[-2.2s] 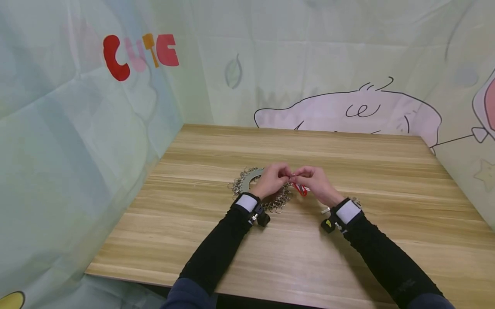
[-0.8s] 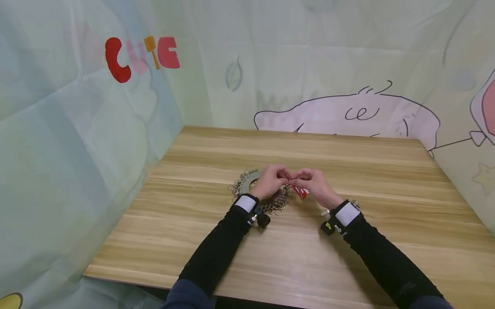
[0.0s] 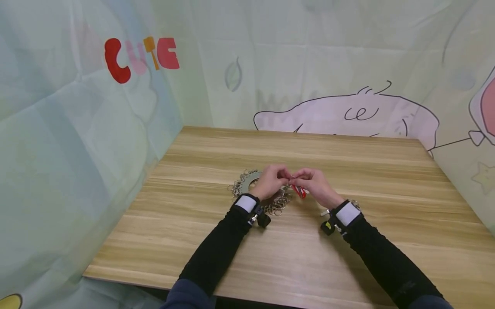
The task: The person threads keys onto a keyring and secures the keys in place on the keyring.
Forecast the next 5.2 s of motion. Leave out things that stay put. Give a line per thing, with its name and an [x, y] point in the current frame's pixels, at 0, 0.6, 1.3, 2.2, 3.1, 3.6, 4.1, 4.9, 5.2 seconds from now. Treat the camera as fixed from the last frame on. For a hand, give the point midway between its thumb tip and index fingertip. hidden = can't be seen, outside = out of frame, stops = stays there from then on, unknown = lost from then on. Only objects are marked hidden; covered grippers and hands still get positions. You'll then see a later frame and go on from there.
key with red tag: [300, 191] [300, 191] [300, 191] [297, 190] [297, 189] [304, 185] [305, 180] [304, 188] [304, 188]
left hand: [280, 180] [280, 179] [281, 179] [279, 178] [276, 174] [278, 174] [281, 175] [281, 192] [282, 190]
right hand: [282, 180] [282, 179] [282, 180] [280, 179] [281, 179] [290, 177] [293, 173] [301, 170] [311, 172]

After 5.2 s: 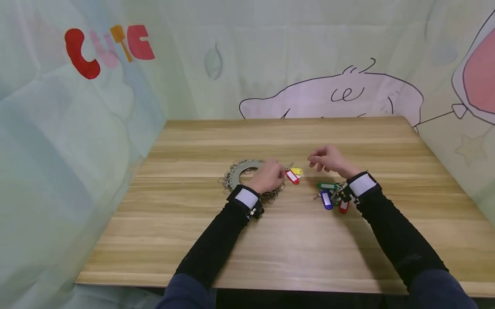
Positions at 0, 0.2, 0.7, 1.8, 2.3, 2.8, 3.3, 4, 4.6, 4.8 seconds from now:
key with green tag: [327, 185] [327, 185] [328, 184] [293, 177] [289, 180] stops
left hand: [271, 179] [274, 176] [270, 168] stops
right hand: [299, 159] [310, 168] [325, 183] [269, 172] stops

